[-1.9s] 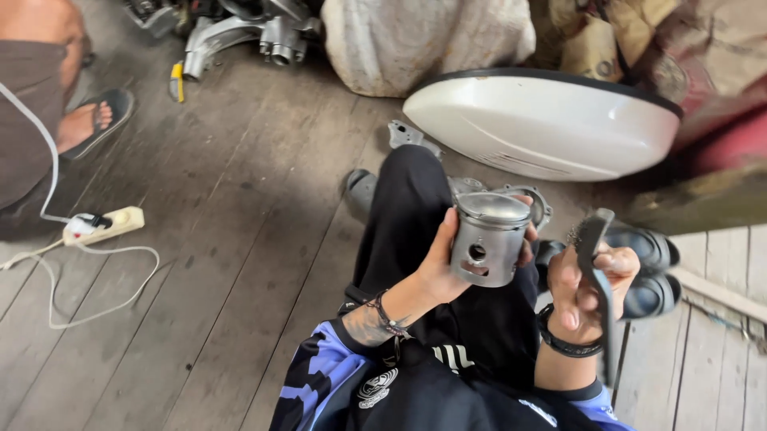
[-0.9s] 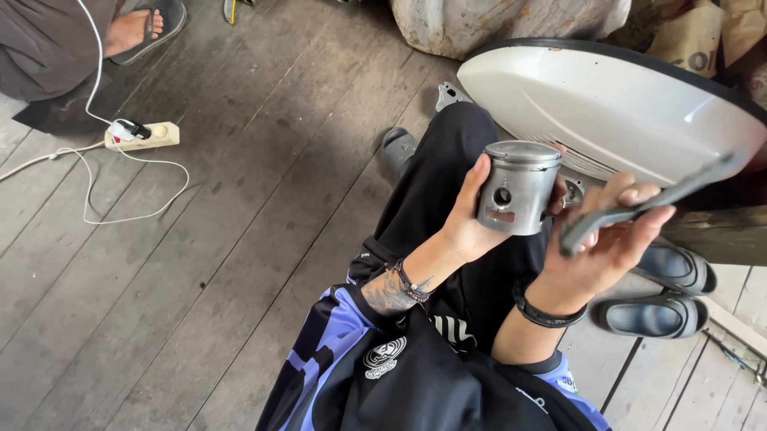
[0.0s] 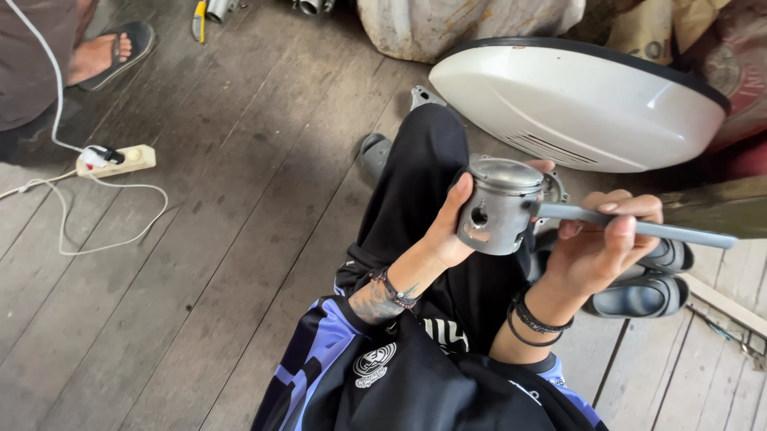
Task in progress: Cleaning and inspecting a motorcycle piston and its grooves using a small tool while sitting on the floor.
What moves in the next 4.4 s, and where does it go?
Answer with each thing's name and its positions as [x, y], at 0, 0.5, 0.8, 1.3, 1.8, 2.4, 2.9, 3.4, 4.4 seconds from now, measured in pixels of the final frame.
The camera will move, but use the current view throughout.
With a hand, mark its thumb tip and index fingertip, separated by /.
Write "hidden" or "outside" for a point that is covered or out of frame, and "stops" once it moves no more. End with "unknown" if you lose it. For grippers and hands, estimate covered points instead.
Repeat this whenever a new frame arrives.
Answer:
silver metal piston: [497, 206] [509, 200] [506, 203] [506, 202] [506, 202] [518, 204] [514, 205] [510, 215] [511, 221]
gray long-handled brush: [630, 225] [592, 234] [618, 233] [595, 240] [628, 238] [617, 246] [625, 242] [644, 235] [627, 253]
left hand: [466, 174]/[544, 171] [469, 169]/[539, 148] [467, 172]/[542, 152] [468, 174]/[541, 150] [468, 173]/[539, 147] [480, 177]/[552, 146] [479, 179]/[552, 154] [484, 189]/[561, 177] [486, 205]/[555, 200]
right hand: [627, 213]/[606, 218] [587, 233]/[564, 226] [617, 235]/[589, 227] [581, 237]/[560, 231] [623, 232]/[594, 224] [611, 246]/[589, 236] [624, 244]/[601, 235] [646, 231]/[623, 230] [634, 259]/[610, 246]

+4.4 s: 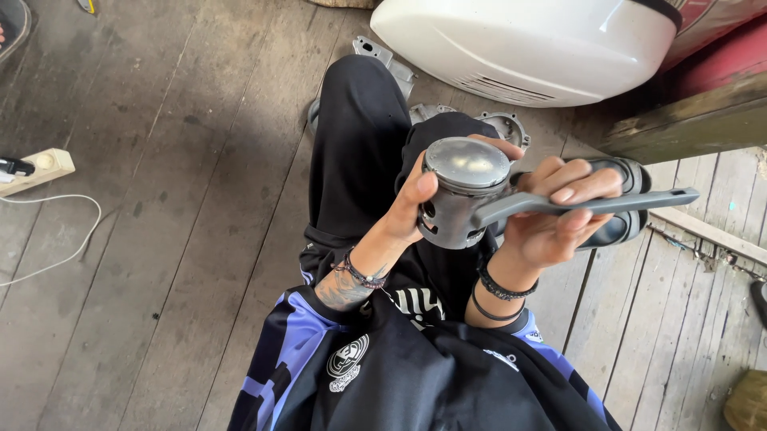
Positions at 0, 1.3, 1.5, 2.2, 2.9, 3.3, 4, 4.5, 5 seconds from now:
gray long-handled brush: [585, 206] [596, 204] [573, 216] [576, 215] [586, 219] [589, 220] stops
left hand: [430, 179]/[506, 160] [442, 189]/[506, 170] [442, 182]/[505, 165] [440, 178]/[504, 157] [438, 170]/[503, 157] [436, 175]/[504, 158] [441, 179]/[507, 161] stops
right hand: [592, 213]/[568, 200] [594, 203]/[573, 202] [563, 218]/[547, 215] [564, 217]/[549, 212] [579, 214]/[562, 207] [585, 211]/[568, 205] [575, 215]/[563, 221] [576, 208]/[562, 218] [579, 217]/[564, 216]

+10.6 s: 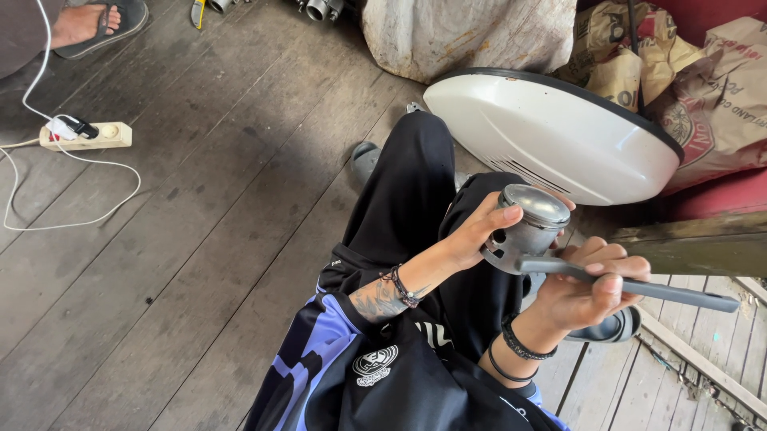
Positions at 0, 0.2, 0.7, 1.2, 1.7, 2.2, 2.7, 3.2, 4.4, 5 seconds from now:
right hand: [613, 271]/[598, 279] [622, 270]/[607, 279] [620, 270]/[604, 279] [623, 270]/[607, 278] [627, 267]/[611, 276] [622, 270]/[607, 278] [616, 270]/[601, 277] [615, 270]/[599, 275] [629, 275]/[604, 274] [628, 274]/[605, 276]

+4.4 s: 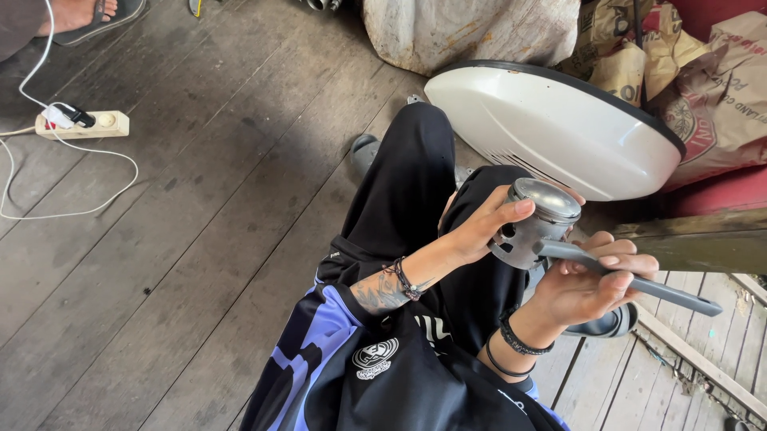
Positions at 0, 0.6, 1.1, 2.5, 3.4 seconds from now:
silver metal piston: [535, 224] [535, 223] [534, 223] [536, 223] [475, 226]
gray long-handled brush: [629, 279] [631, 282] [630, 278] [628, 278] [597, 275]
left hand: [534, 204]/[575, 204] [533, 203]/[576, 205] [533, 205]/[575, 203] [536, 203]/[578, 204] [483, 208]/[511, 204]
right hand: [631, 270]/[605, 268] [630, 269]/[606, 271] [633, 269]/[608, 266] [627, 268]/[605, 268] [587, 266]/[570, 265]

